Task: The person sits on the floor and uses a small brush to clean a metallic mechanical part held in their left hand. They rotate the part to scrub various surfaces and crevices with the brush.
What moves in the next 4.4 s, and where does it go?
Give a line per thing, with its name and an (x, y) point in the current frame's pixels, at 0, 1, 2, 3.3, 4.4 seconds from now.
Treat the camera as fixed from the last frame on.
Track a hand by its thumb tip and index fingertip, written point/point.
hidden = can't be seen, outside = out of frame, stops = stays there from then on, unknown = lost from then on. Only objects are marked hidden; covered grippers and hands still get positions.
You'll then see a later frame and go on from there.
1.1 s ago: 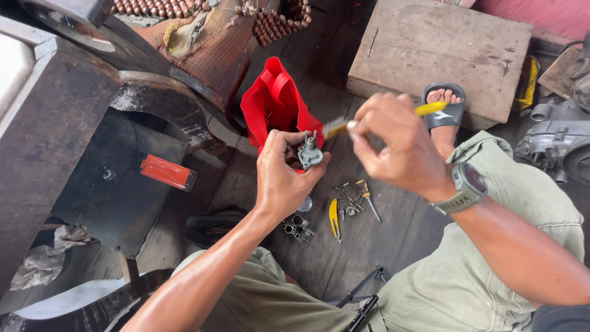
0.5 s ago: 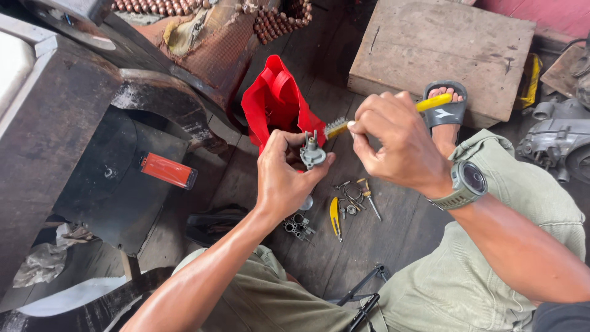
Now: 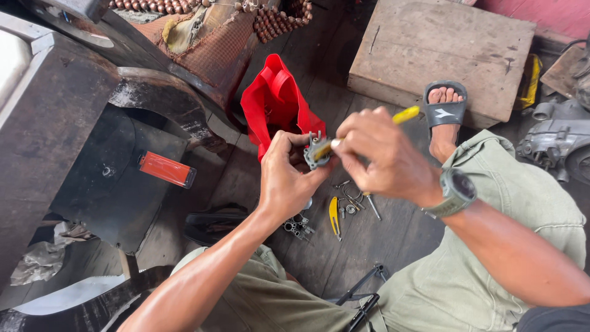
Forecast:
small yellow-handled brush: (365, 132) (391, 115) (386, 116) (384, 116) (385, 121)
right hand: (335, 144)/(346, 157) (355, 131)/(363, 140) (354, 130)/(362, 139) (357, 131)/(364, 138) (360, 136)/(363, 144)

